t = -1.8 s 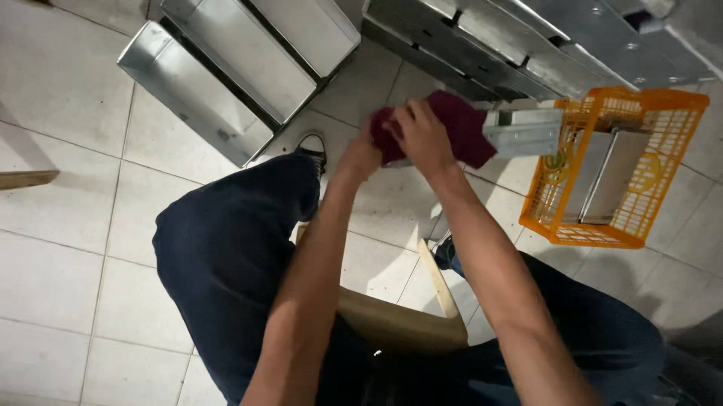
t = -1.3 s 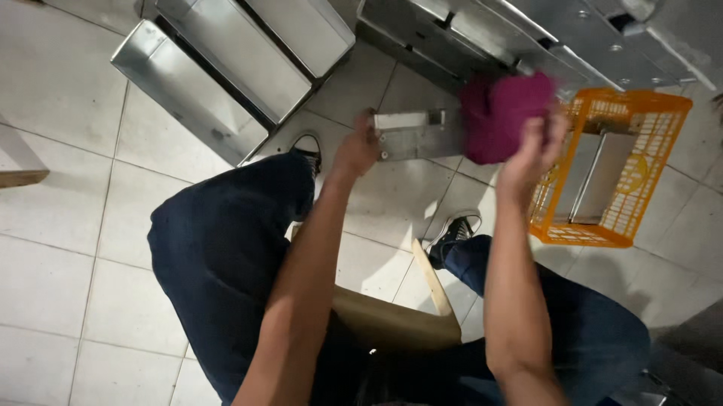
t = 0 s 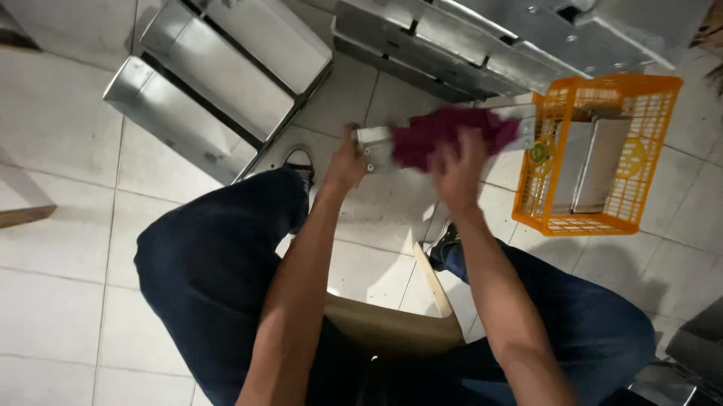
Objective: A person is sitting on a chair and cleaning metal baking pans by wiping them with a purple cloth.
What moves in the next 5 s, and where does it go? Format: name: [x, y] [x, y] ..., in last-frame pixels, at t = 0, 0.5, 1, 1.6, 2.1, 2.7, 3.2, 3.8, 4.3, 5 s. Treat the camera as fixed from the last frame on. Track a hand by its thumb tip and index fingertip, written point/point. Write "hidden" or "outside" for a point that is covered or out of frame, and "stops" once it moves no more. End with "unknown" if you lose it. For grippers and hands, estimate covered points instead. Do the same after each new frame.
purple cloth: [452, 136] [428, 134] [407, 133] [542, 136] [478, 133] [471, 135] [475, 136] [472, 144] [476, 125] [620, 162]
metal triple loaf pan: [445, 140] [454, 140] [455, 135] [460, 147] [446, 148] [445, 146] [452, 151] [447, 146] [460, 129] [592, 171]
left hand: [368, 160]/[361, 130] [368, 158]/[360, 127] [367, 149]/[362, 121] [388, 168]/[404, 136] [390, 187]/[397, 131] [390, 189]/[395, 132] [395, 193]/[400, 131] [458, 323]/[426, 320] [494, 232]/[471, 205] [488, 194]/[534, 121]
right hand: [430, 156]/[442, 146] [403, 160]/[408, 139] [375, 169]/[376, 152] [571, 148]/[577, 153] [437, 166]/[432, 136] [434, 166]/[428, 137] [434, 170]/[435, 140] [456, 162]/[438, 134] [455, 176]/[460, 113] [573, 207]/[588, 122]

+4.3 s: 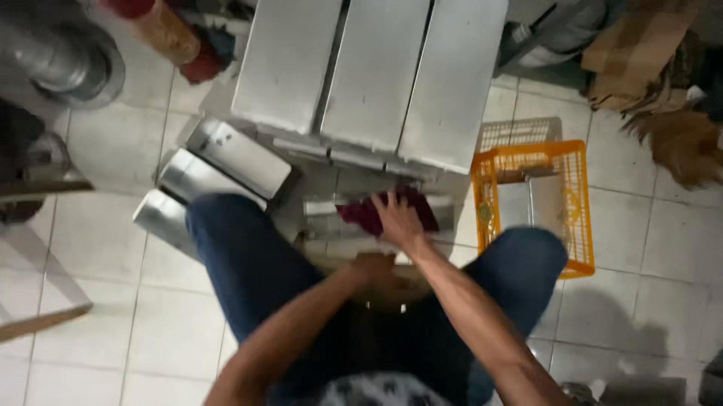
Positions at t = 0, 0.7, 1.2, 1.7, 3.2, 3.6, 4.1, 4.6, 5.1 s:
purple cloth: [390, 212] [462, 235] outside hidden [511, 79] [515, 88] [476, 96] [481, 116] [616, 72]
metal triple loaf pan: [378, 217] [448, 243] [683, 342] [661, 211] [396, 102] [408, 83] [422, 94] [421, 89] [415, 102]
left hand: [412, 294]/[400, 273] [388, 266]/[397, 214] [587, 401]/[647, 291] unknown
right hand: [382, 251]/[376, 205] [443, 270]/[435, 210] outside unknown

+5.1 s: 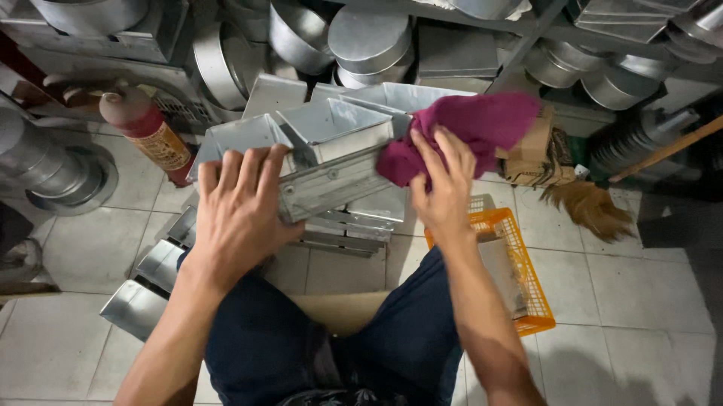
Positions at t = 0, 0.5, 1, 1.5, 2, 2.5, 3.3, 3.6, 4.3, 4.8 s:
purple cloth: [458, 135] [470, 135] [471, 142] [475, 137] [537, 133] [457, 116] [528, 146] [595, 103] [526, 98] [503, 119]
metal triple loaf pan: [339, 152] [342, 144] [339, 148] [337, 150] [383, 92] [343, 150] [382, 127] [401, 113] [368, 127] [385, 124]
left hand: [307, 231]/[283, 152] [311, 236]/[294, 163] [307, 238]/[291, 163] [306, 236]/[290, 166] [280, 205]/[224, 104] [309, 221]/[277, 133] [285, 227]/[243, 131] [251, 196]/[210, 102] [310, 242]/[256, 124] [350, 197]/[298, 110]
right hand: [429, 171]/[421, 137] [442, 169]/[436, 136] [430, 183]/[429, 150] [458, 154]/[465, 128] [569, 142]/[600, 126] [428, 130]/[441, 90] [546, 140]/[583, 127] [538, 138]/[580, 71] [437, 176]/[456, 88] [489, 153]/[529, 82]

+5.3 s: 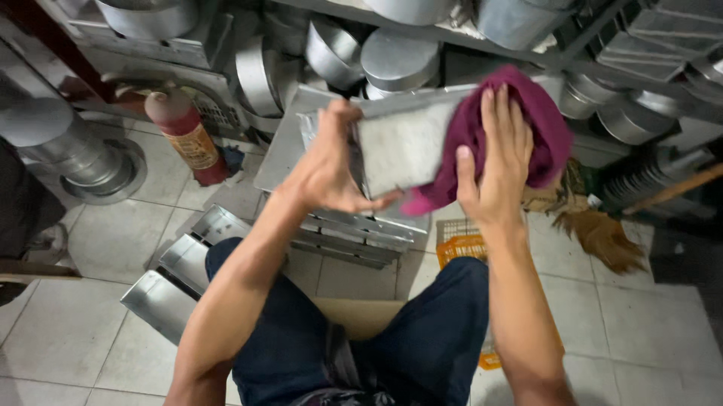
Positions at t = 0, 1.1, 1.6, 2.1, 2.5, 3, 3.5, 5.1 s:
purple cloth: [503, 138] [435, 180] [447, 171] [448, 179] [529, 150] [542, 160] [516, 165] [384, 156]
metal triple loaf pan: [424, 135] [433, 135] [436, 130] [437, 134] [415, 150] [417, 150] [414, 124] [432, 149]
left hand: [396, 203]/[363, 119] [397, 224]/[372, 158] [403, 223]/[371, 157] [409, 231]/[377, 165] [407, 235]/[382, 182] [390, 239]/[360, 186] [326, 204]/[275, 112] [326, 127]/[326, 163]
right hand: [464, 156]/[486, 102] [410, 209]/[401, 174] [416, 214]/[408, 170] [460, 188]/[423, 173] [505, 160]/[526, 124] [527, 147]/[539, 118] [585, 110]/[547, 108] [349, 187]/[324, 160]

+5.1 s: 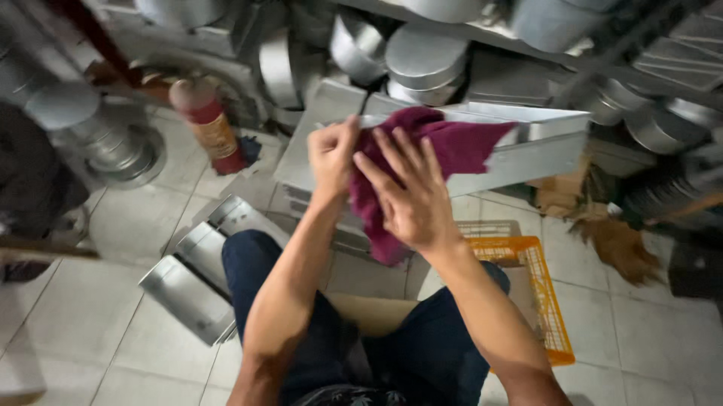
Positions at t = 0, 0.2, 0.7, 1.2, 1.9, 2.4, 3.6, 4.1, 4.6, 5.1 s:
purple cloth: [418, 158] [438, 159] [432, 166] [496, 144] [574, 155] [477, 190] [489, 177] [535, 144] [475, 73] [369, 135]
metal triple loaf pan: [463, 152] [461, 155] [459, 157] [444, 153] [439, 149] [449, 148] [387, 147] [381, 143] [366, 139] [362, 139]
left hand: [356, 125]/[354, 161] [357, 132]/[351, 171] [355, 140]/[354, 177] [361, 121]/[356, 158] [333, 128]/[332, 166] [354, 133]/[348, 175] [299, 101]/[290, 98] [299, 124]/[283, 114] [311, 143]/[284, 120] [306, 148]/[285, 126]
right hand: [381, 187]/[358, 159] [417, 186]/[421, 147] [435, 194]/[423, 189] [493, 182]/[519, 165] [593, 143]/[606, 143] [403, 197]/[420, 198] [490, 129]/[489, 141] [584, 121]/[574, 107] [467, 91]/[462, 66] [356, 124]/[355, 111]

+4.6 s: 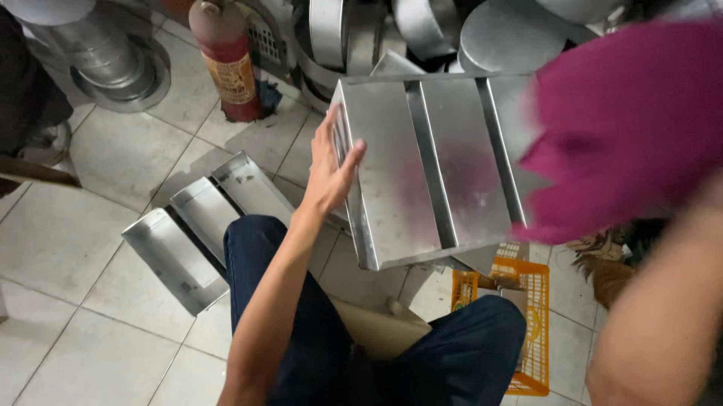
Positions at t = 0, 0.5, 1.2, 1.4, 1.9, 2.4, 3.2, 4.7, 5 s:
purple cloth: [627, 124] [438, 148] [631, 126] [557, 143] [472, 152] [443, 97] [482, 195] [405, 153] [404, 107]
left hand: [372, 152]/[340, 106] [362, 153]/[337, 112] [400, 186]/[395, 150] [451, 249]/[445, 208] [443, 277]/[440, 226] [436, 269]/[445, 231] [437, 274]/[430, 213] [434, 200]/[400, 153] [431, 143]/[415, 85]
right hand: [602, 143]/[611, 108] [426, 130]/[428, 112] outside [625, 133]/[601, 123] [459, 207]/[459, 187] [416, 124]/[420, 114] [439, 248]/[455, 241] [475, 148]/[473, 134] [463, 175]/[463, 159]

